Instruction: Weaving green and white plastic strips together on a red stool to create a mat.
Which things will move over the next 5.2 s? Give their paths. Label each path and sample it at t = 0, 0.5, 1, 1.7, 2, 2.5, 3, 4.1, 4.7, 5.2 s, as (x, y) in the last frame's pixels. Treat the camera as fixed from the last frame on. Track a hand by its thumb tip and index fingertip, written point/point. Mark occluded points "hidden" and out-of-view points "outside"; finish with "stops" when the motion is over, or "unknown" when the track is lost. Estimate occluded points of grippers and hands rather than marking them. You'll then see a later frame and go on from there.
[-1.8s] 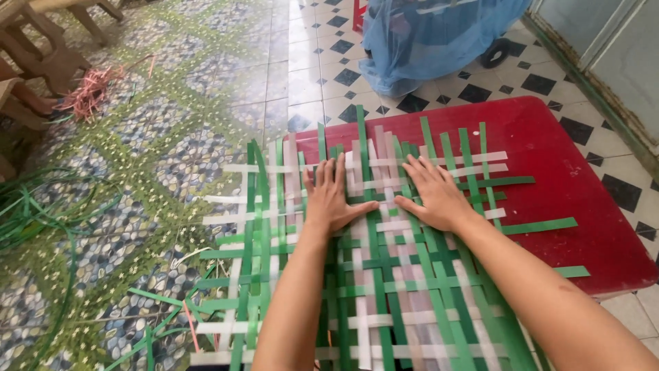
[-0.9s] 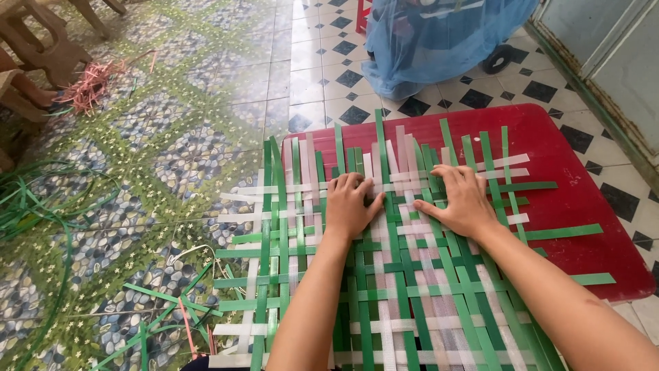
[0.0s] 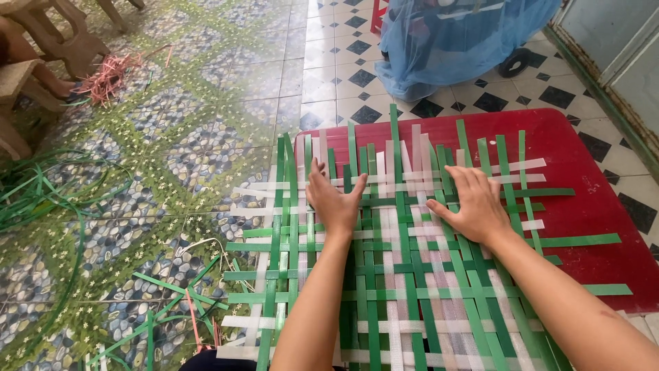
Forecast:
left hand: (367, 177)/(321, 156) (382, 188)/(351, 164) (399, 197)/(385, 174) (430, 223)/(383, 173) (434, 231)/(427, 192) (434, 231)/(422, 195) stops
right hand: (428, 203)/(446, 168) (427, 204)/(447, 176) (426, 199)/(452, 162) (518, 166)/(516, 167) (521, 183)/(527, 189) (521, 186)/(522, 183) (515, 197)/(513, 202) (495, 222)/(511, 231) (500, 210)/(497, 205) (521, 234)/(513, 250)

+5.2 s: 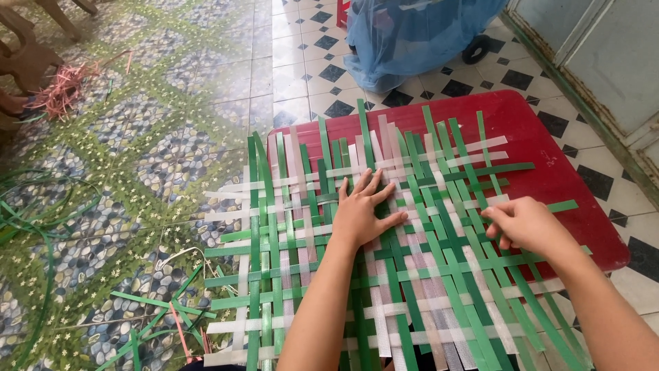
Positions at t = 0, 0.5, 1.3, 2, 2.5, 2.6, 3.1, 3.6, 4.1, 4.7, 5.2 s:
right hand: (489, 211)/(484, 227) (495, 221)/(485, 224) (476, 198)/(484, 208) (474, 198)/(488, 203) (510, 176)/(508, 181) (508, 177)/(510, 180) (492, 180)/(496, 181) (503, 175)/(503, 174) (517, 218)/(516, 222) (521, 222)/(510, 220) (524, 212)/(514, 205)

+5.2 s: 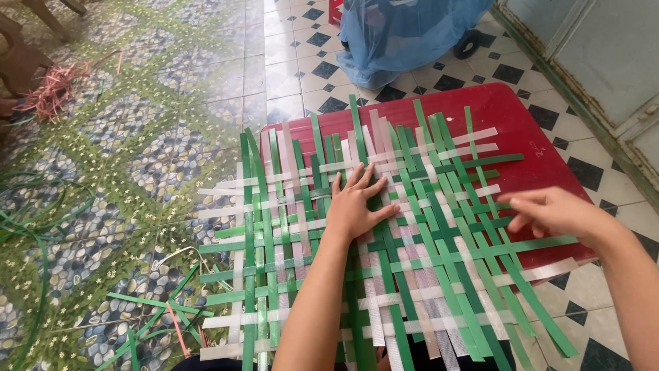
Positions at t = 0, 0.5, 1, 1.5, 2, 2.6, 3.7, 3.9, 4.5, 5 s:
left hand: (399, 207)/(387, 179) (398, 208)/(386, 179) (399, 208)/(387, 180) (399, 209)/(387, 179) (399, 209)/(387, 180) (398, 210)/(387, 180) (401, 252)/(380, 214) stops
right hand: (513, 202)/(503, 196) (494, 180)/(487, 201) (477, 178)/(483, 184) (458, 170)/(488, 192) (458, 170)/(484, 187) (531, 181)/(533, 186) (487, 205)/(498, 200) (483, 196)/(497, 190) (482, 187)/(487, 190) (491, 187)/(487, 188)

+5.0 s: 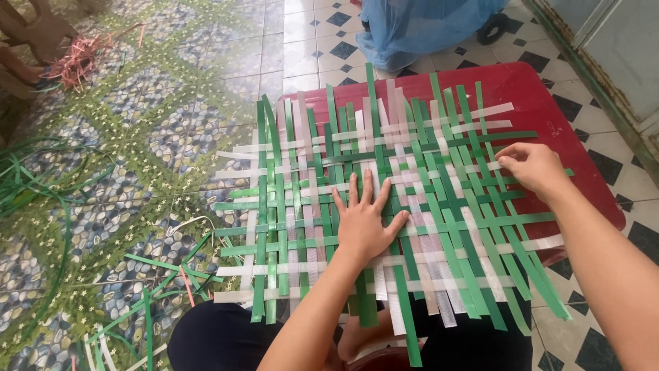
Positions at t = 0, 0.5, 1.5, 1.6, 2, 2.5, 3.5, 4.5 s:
woven mat of green and white plastic strips: (390, 199) (391, 203) (400, 208) (402, 209) (400, 214) (402, 212) stops
left hand: (408, 213)/(390, 178) (408, 215)/(389, 180) (383, 251)/(354, 213) (384, 259)/(358, 216) (350, 202)/(337, 192) (337, 188)/(337, 184) (335, 210)/(311, 189) (328, 225)/(306, 196)
right hand: (502, 159)/(498, 161) (497, 165)/(497, 146) (417, 208)/(440, 178) (400, 209)/(421, 175) (392, 222)/(414, 185) (394, 224)/(410, 188) (394, 221)/(411, 187) (394, 213)/(416, 180)

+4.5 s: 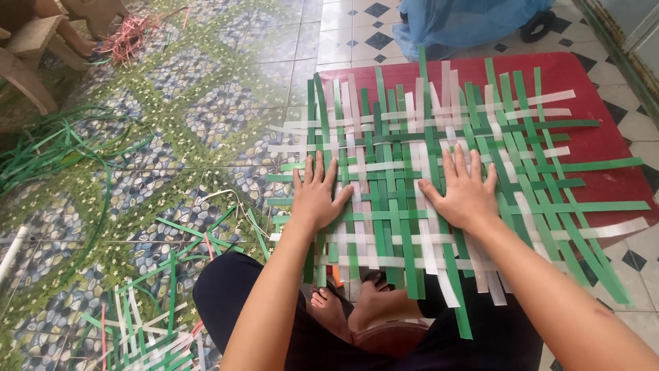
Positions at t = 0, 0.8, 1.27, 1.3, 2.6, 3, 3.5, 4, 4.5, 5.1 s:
left hand: (355, 186)/(335, 160) (360, 188)/(340, 160) (361, 186)/(341, 160) (361, 186)/(341, 160) (370, 197)/(341, 168) (436, 239)/(434, 212) (449, 246)/(440, 206) (449, 246)/(440, 207) stops
right hand: (420, 182)/(445, 153) (421, 183)/(442, 156) (428, 181)/(442, 157) (428, 181)/(442, 157) (480, 178)/(466, 173) (498, 325)/(479, 356) (461, 314)/(462, 350) (486, 300)/(455, 304) (466, 273)/(454, 292) (460, 280)/(455, 299)

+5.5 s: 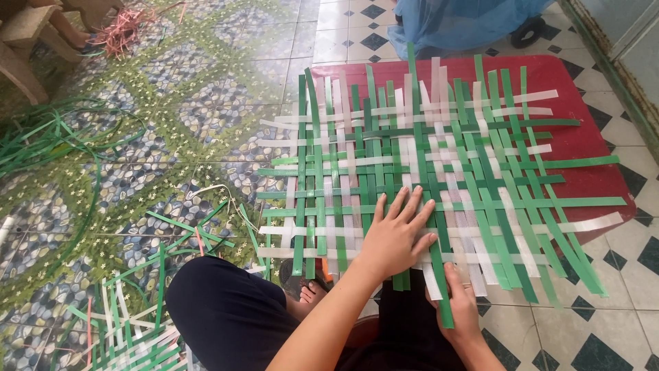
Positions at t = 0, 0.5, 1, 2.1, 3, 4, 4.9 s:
left hand: (436, 235)/(433, 201) (440, 239)/(431, 204) (320, 198)/(308, 179) (380, 196)/(365, 163) (381, 200)/(366, 165) (380, 199)/(366, 166) (374, 198)/(361, 166)
right hand: (447, 264)/(441, 283) (451, 269)/(443, 262) (612, 298)/(609, 263) (567, 245)/(564, 250) (616, 163)/(612, 169) (557, 154)/(548, 165) (543, 141)/(537, 162)

